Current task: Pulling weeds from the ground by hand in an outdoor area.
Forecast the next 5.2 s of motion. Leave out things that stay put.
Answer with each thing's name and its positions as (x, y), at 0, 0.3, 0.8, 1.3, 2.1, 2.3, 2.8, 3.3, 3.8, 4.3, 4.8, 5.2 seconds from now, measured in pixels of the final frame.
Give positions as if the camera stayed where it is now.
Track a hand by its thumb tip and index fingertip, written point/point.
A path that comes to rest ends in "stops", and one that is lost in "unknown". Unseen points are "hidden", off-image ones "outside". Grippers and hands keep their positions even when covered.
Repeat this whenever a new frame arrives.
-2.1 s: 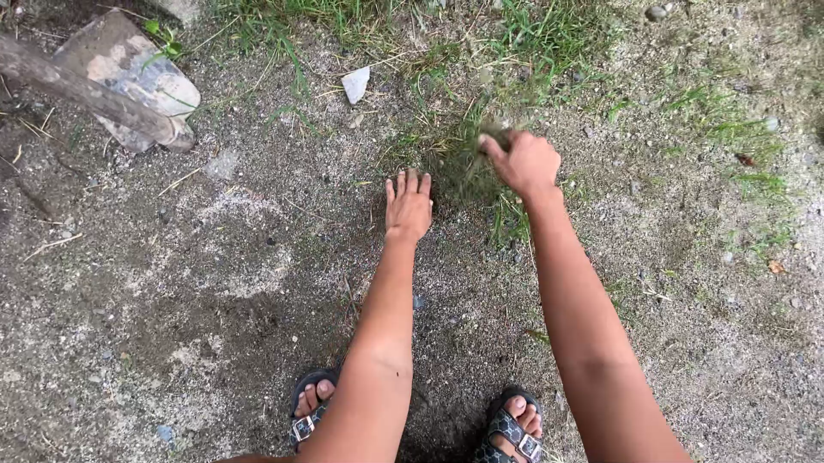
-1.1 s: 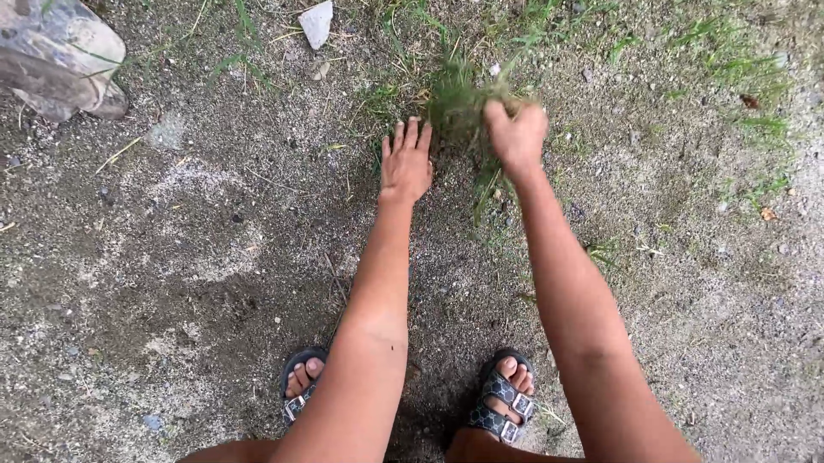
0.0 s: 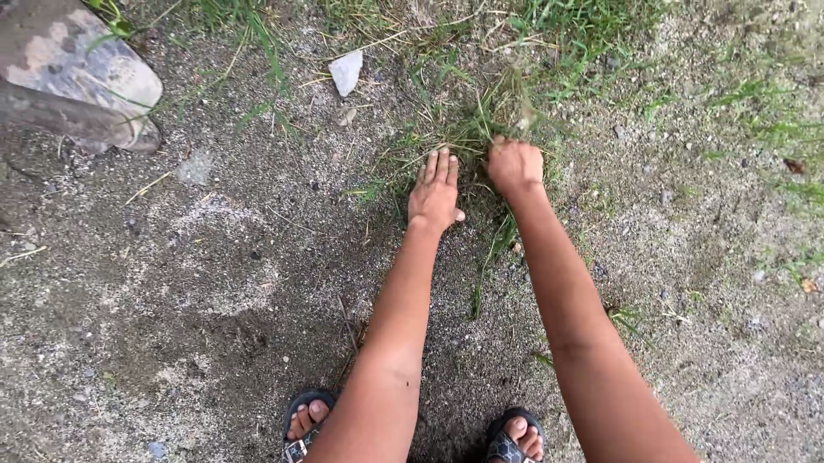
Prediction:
large clump of long grass: (502, 135) (507, 148) (561, 123) (416, 111) (247, 214) (237, 206) (237, 206) (237, 206) (237, 206) (240, 237) (189, 282) (189, 282)
small weed clump with soil: hidden hidden hidden hidden hidden hidden (452, 129) (447, 147) (378, 163) (286, 175) hidden hidden
left hand: (461, 217)/(450, 154) (459, 215)/(450, 152) (458, 202)/(453, 156) (361, 111)/(365, 101) (299, 200)/(291, 139) (369, 191)/(374, 164) (394, 192)/(399, 193) (365, 177)/(374, 182) (319, 169)/(308, 161) (244, 245)/(222, 203) (280, 219)/(269, 184) (341, 194)/(340, 167)
right hand: (490, 154)/(503, 146) (483, 158)/(499, 159) (572, 124)/(560, 135) (420, 143)/(438, 140) (407, 166)/(430, 144) (421, 151)/(432, 163) (450, 134)/(451, 125) (456, 131)/(453, 143) (402, 153)/(409, 146) (285, 228)/(276, 181) (329, 215)/(320, 204) (371, 202)/(365, 193)

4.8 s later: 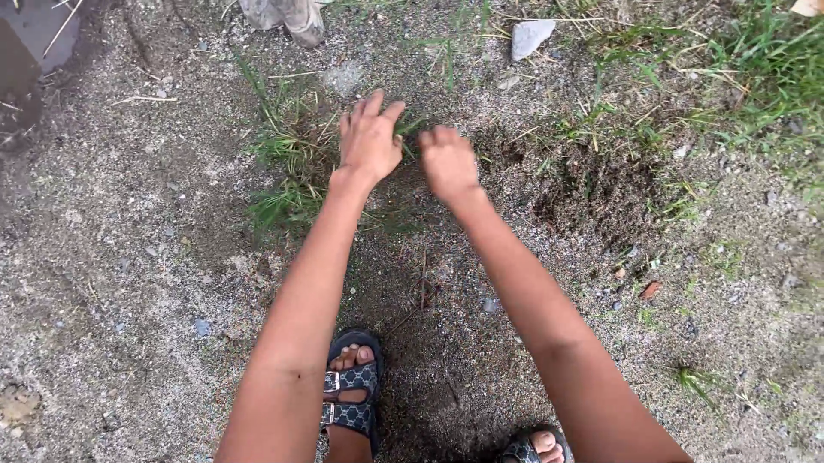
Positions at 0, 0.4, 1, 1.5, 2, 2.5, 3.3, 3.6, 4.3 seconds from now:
handful of short weeds: hidden (474, 137) (552, 132) (546, 141) (518, 126) (522, 139) (559, 122) (576, 127) (546, 118)
left hand: (392, 138)/(396, 99) (459, 137)/(469, 111) (494, 148)/(504, 112) (503, 144)/(500, 108) (500, 150)/(496, 110) stops
right hand: (432, 155)/(428, 141) (475, 158)/(472, 147) (562, 137)/(557, 132) (545, 143)/(547, 137) (526, 132)/(521, 118) (529, 137)/(520, 132) (551, 129)/(559, 121) (568, 130)/(569, 128) (554, 122)/(551, 116)

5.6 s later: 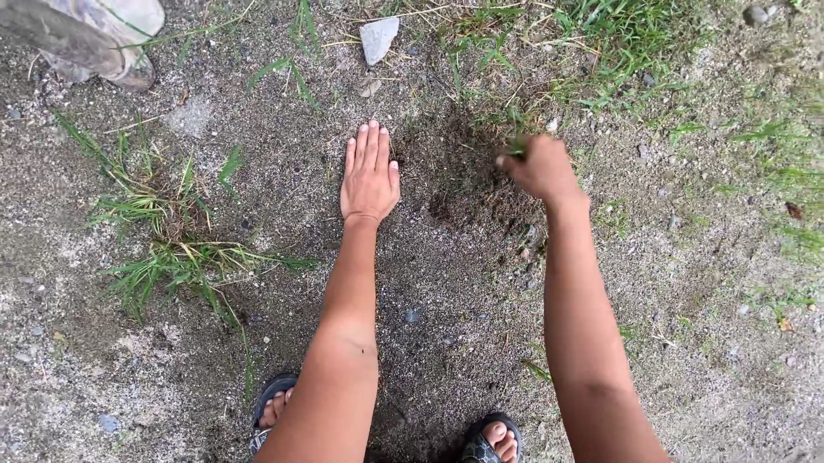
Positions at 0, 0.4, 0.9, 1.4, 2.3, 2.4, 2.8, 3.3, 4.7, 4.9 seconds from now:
handful of short weeds: (518, 149) (557, 155) (576, 177) (469, 181) (512, 153) (548, 160) (597, 210) (552, 241) (499, 256) (501, 253)
left hand: (393, 161)/(382, 126) (443, 177)/(442, 138) (466, 194)/(475, 195) (409, 166)/(418, 138) (433, 185)/(442, 164) (457, 195)/(468, 171) (527, 226)/(524, 217) (525, 197)/(523, 191) (471, 200)/(485, 177) (466, 198)/(484, 178)
right hand: (500, 162)/(505, 152) (540, 161)/(542, 153) (554, 187)/(556, 181) (463, 183)/(463, 170) (491, 155)/(489, 148) (525, 160)/(522, 155) (584, 224)/(577, 212) (535, 249)/(558, 248) (503, 262)/(496, 252) (495, 258)/(500, 259)

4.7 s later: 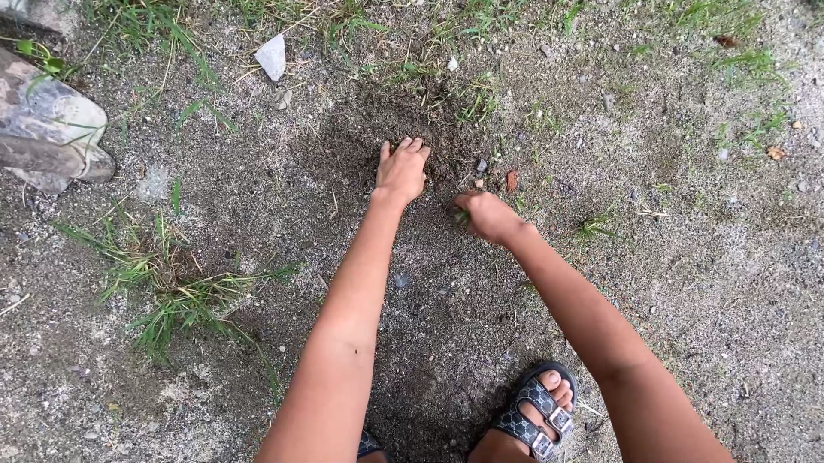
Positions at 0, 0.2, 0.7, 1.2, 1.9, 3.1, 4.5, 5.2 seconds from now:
handful of short weeds: (463, 212) (463, 208) (483, 171) (503, 137) (487, 116) (476, 117) (488, 111) (502, 90)
left hand: (419, 174)/(424, 149) (414, 174)/(424, 151) (414, 177)/(425, 151) (428, 168)/(426, 130) (451, 175)/(424, 120) (447, 173)/(424, 122) (440, 171)/(426, 125) (440, 171)/(426, 124)
right hand: (469, 216)/(461, 210) (459, 215)/(465, 214) (467, 175)/(470, 172) (491, 136)/(492, 139) (475, 126)/(496, 108) (486, 123)/(480, 112) (481, 111)/(480, 109) (502, 92)/(502, 87)

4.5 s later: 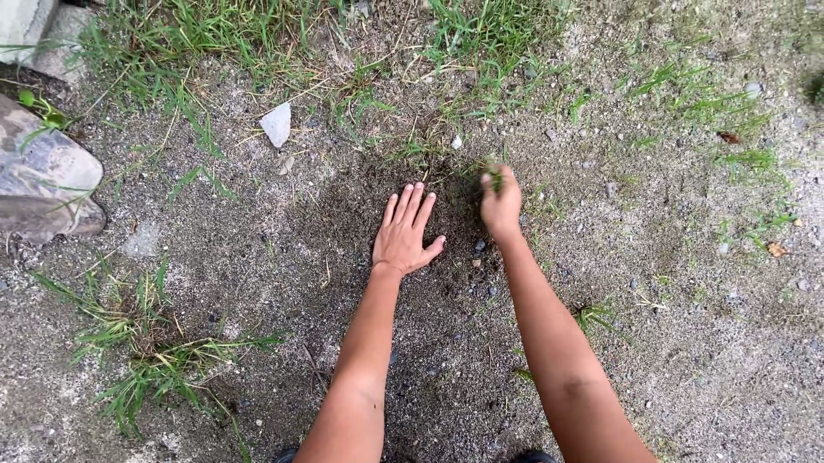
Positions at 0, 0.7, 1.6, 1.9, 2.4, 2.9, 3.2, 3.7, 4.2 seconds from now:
handful of short weeds: (493, 177) (508, 157) (457, 181) (474, 170) (509, 160) (466, 180) (454, 158) (434, 154) (514, 137)
right hand: (486, 177)/(485, 174) (508, 159)/(509, 154) (462, 194)/(457, 169) (473, 176)/(474, 165) (495, 158)/(496, 155) (478, 173)/(478, 169) (444, 162)/(455, 155) (435, 149)/(439, 147) (514, 122)/(515, 127)

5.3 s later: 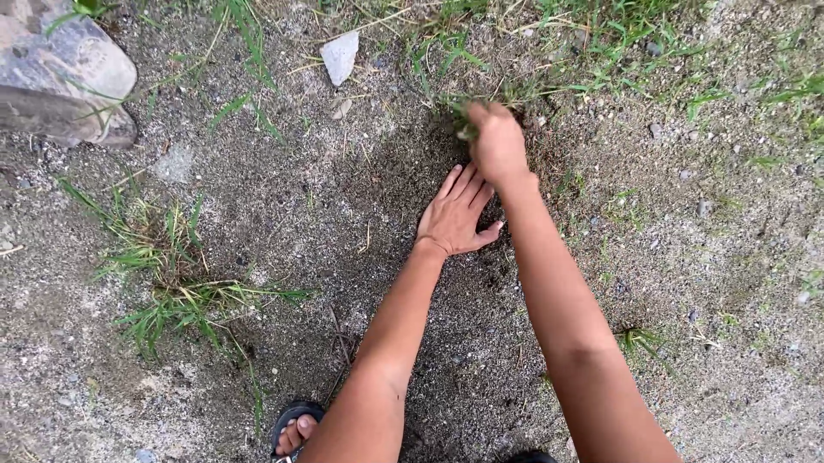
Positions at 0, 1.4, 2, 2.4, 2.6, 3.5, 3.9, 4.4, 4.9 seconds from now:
handful of short weeds: (467, 122) (341, 162) stops
small green grass tuft: (636, 340) (660, 334) (662, 347) (729, 380) (699, 382) (547, 329) (321, 296) stops
left hand: (499, 225)/(490, 175) (628, 316)/(652, 285) (602, 310)/(625, 275) (602, 325)/(631, 290) (597, 313)/(626, 281) (537, 212)/(540, 178) (506, 174)/(504, 131) (500, 274)/(504, 236) (502, 279)/(505, 240)
right hand: (478, 124)/(470, 99) (639, 319)/(657, 327) (642, 335)/(649, 340) (684, 351)/(692, 353) (645, 351)/(658, 343) (521, 307)/(529, 312) (484, 319)/(479, 316) (508, 339)/(507, 336) (519, 310)/(517, 305)

